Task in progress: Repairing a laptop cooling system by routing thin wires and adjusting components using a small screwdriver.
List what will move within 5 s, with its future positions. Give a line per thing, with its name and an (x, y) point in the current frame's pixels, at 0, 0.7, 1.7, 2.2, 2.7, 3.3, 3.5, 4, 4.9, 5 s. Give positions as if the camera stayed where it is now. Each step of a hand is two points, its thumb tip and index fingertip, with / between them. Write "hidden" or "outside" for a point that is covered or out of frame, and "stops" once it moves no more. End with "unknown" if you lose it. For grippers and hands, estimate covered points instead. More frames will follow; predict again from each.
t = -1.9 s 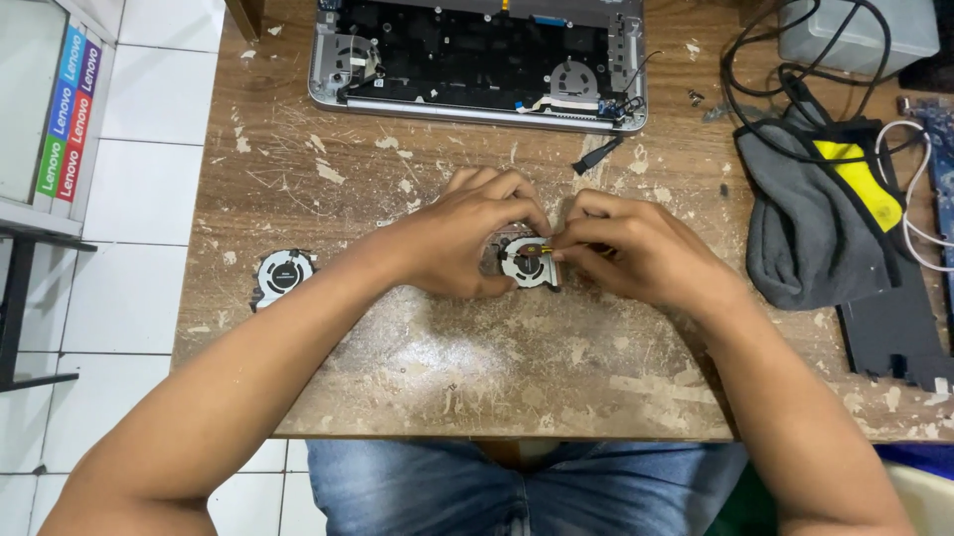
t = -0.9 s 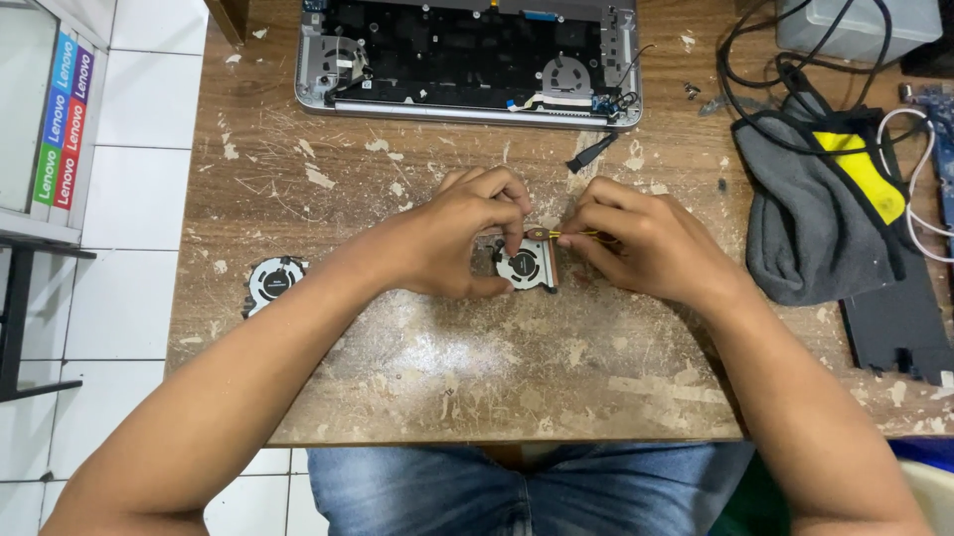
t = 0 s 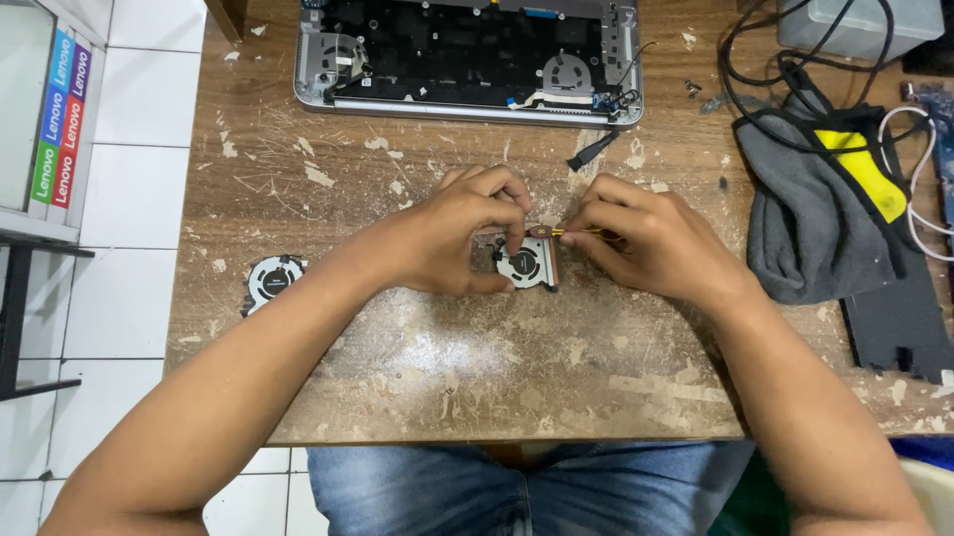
small yellow-handled brush: (566, 231) (573, 253) (576, 235) (582, 270) (580, 235) (557, 244) (550, 246) (548, 242) (567, 270) (550, 269)
left hand: (499, 287)/(506, 259) (503, 289)/(506, 244) (509, 291)/(509, 249) (508, 289)/(510, 248) (506, 291)/(511, 249) (507, 291)/(521, 242) (505, 290)/(518, 242) (498, 289)/(513, 244) stops
right hand: (573, 239)/(573, 238) (578, 264)/(581, 267) (576, 246)/(574, 241) (590, 280)/(595, 285) (575, 248)/(580, 246) (567, 254)/(569, 260) (559, 253)/(560, 258) (553, 249)/(554, 254) (573, 278)/(580, 288) (561, 273)/(569, 281)

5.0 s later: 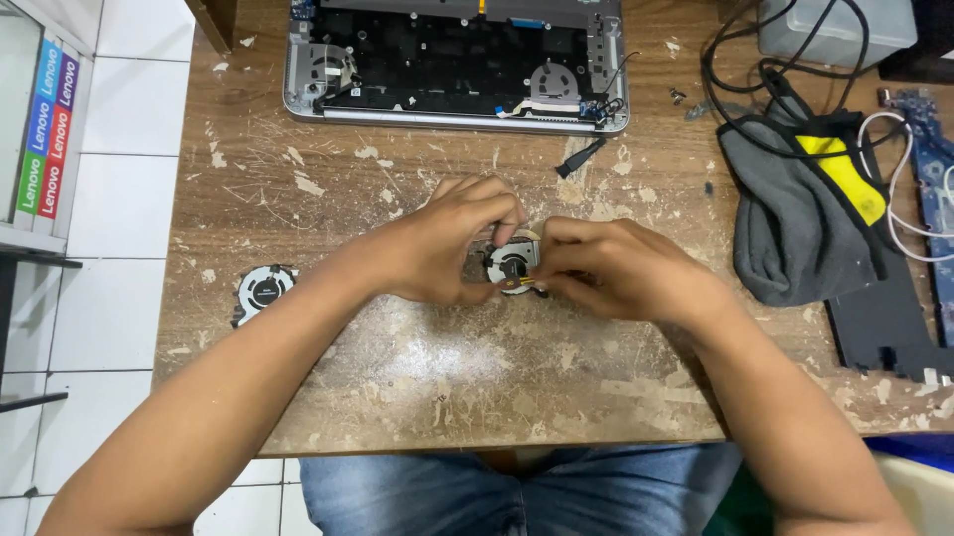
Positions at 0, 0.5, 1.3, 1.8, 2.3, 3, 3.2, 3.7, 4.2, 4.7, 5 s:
small yellow-handled brush: (538, 277) (528, 273) (545, 277) (553, 265) (541, 262) (527, 264) (541, 268) (528, 252) (533, 242) (559, 249) (566, 279)
left hand: (485, 296)/(496, 254) (463, 292)/(500, 257) (465, 285)/(500, 253) (475, 287)/(502, 253) (480, 291)/(503, 254) stops
right hand: (550, 280)/(557, 289) (538, 279)/(544, 286) (558, 281)/(562, 287) (560, 273)/(562, 276) (549, 270)/(555, 272) (534, 271)/(542, 279) (548, 274)/(553, 279) (534, 262)/(542, 270) (542, 251)/(547, 260) (570, 260)/(568, 262) (578, 286)/(577, 291)

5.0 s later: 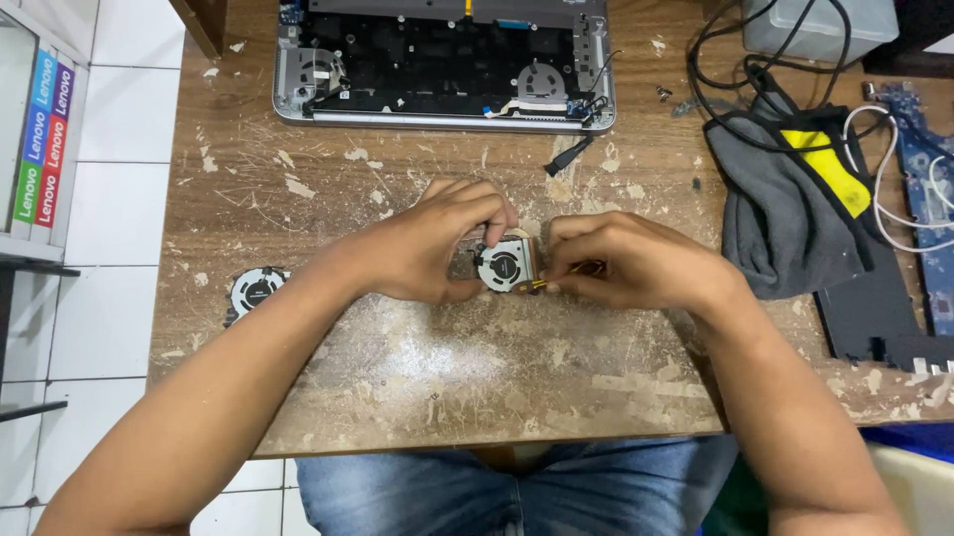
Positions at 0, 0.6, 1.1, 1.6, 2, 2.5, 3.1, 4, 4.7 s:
small yellow-handled brush: (553, 280) (541, 232) (547, 238) (552, 280) (549, 275) (543, 278) (518, 274) (516, 272) (546, 268)
left hand: (471, 292)/(490, 254) (473, 290)/(489, 254) (474, 293)/(486, 254) (474, 293)/(485, 253) (476, 292)/(486, 250) (477, 293)/(488, 253) (468, 296)/(494, 252) (467, 293)/(497, 251) (469, 269)/(495, 259)
right hand: (565, 286)/(563, 292) (545, 238)/(550, 242) (549, 248)/(555, 249) (569, 286)/(565, 292) (555, 287)/(556, 289) (548, 284)/(555, 290) (526, 278)/(530, 285) (523, 276)/(528, 281) (556, 280)/(560, 280)

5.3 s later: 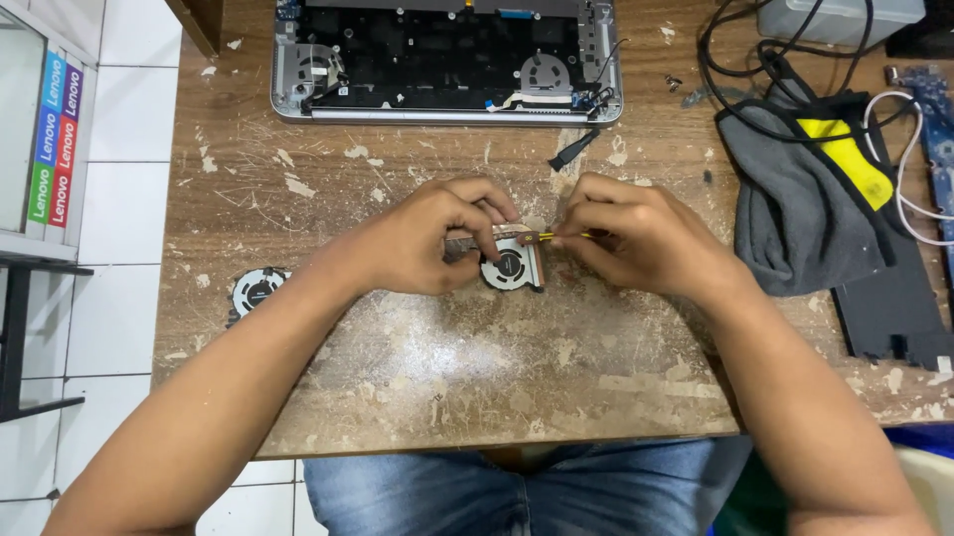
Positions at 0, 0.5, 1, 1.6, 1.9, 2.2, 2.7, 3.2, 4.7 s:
small yellow-handled brush: (558, 235) (551, 238) (548, 239) (542, 238) (550, 237) (557, 233) (558, 240) (560, 272) (552, 238)
left hand: (471, 264)/(491, 264) (471, 270)/(487, 273) (470, 271)/(486, 273) (466, 261)/(487, 251) (467, 261)/(488, 248) (468, 266)/(490, 248) (494, 298)/(503, 238) stops
right hand: (561, 245)/(567, 247) (556, 246)/(561, 248) (550, 245)/(557, 248) (543, 246)/(549, 248) (554, 245)/(558, 247) (561, 243)/(564, 246) (558, 253)/(562, 255) (572, 283)/(567, 285) (557, 248)/(554, 248)

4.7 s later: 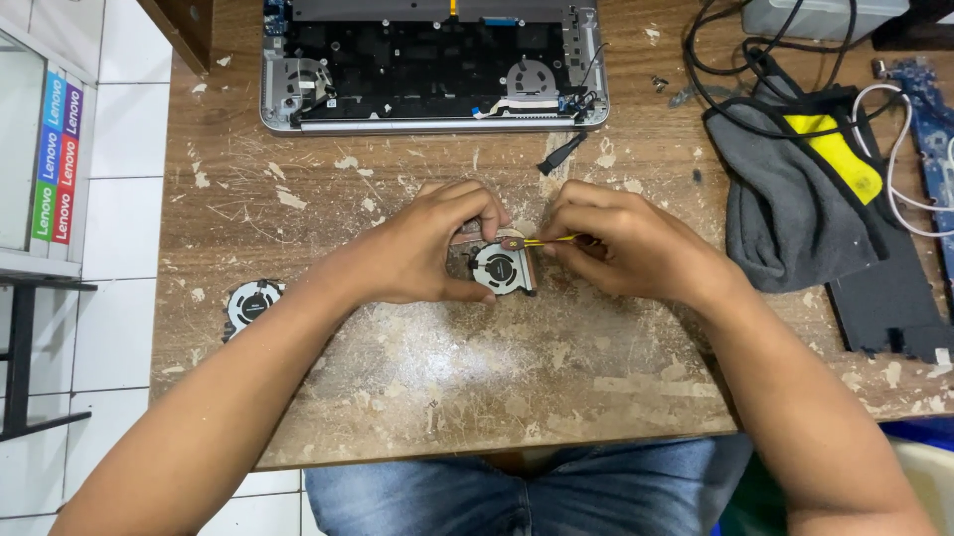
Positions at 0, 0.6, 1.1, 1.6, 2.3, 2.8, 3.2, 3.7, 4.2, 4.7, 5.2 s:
small yellow-handled brush: (543, 241) (532, 246) (518, 251) (536, 254) (545, 259) (546, 251) (553, 282) (551, 286) (537, 275) (514, 264) (530, 268)
right hand: (548, 251)/(545, 252) (543, 258)/(539, 259) (522, 263)/(524, 266) (543, 267)/(547, 269) (557, 270)/(556, 273) (560, 261)/(558, 263) (572, 286)/(570, 294) (568, 291)/(571, 297) (555, 280)/(553, 284) (528, 273)/(518, 278) (542, 274)/(534, 275)

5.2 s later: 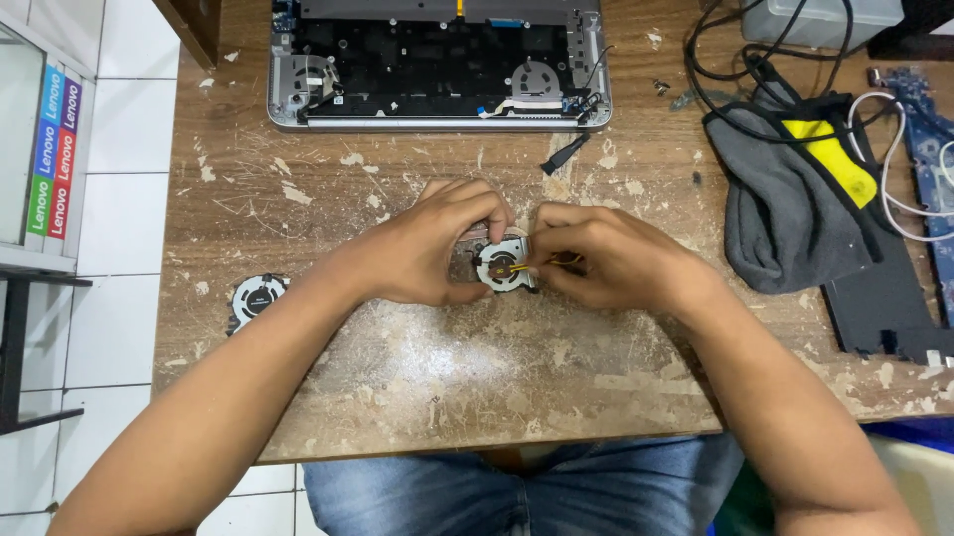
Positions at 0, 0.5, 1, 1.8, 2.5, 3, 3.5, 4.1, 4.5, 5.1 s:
small yellow-handled brush: (531, 266) (539, 250) (541, 272) (514, 282) (547, 269) (543, 238) (555, 226) (558, 252) (561, 274) (560, 288)
right hand: (543, 273)/(535, 274) (552, 261)/(546, 262) (554, 277)/(552, 281) (527, 287)/(533, 296) (565, 278)/(559, 281) (549, 248)/(552, 251) (562, 236)/(566, 238) (576, 264)/(570, 266) (587, 281)/(580, 287) (584, 295)/(584, 299)

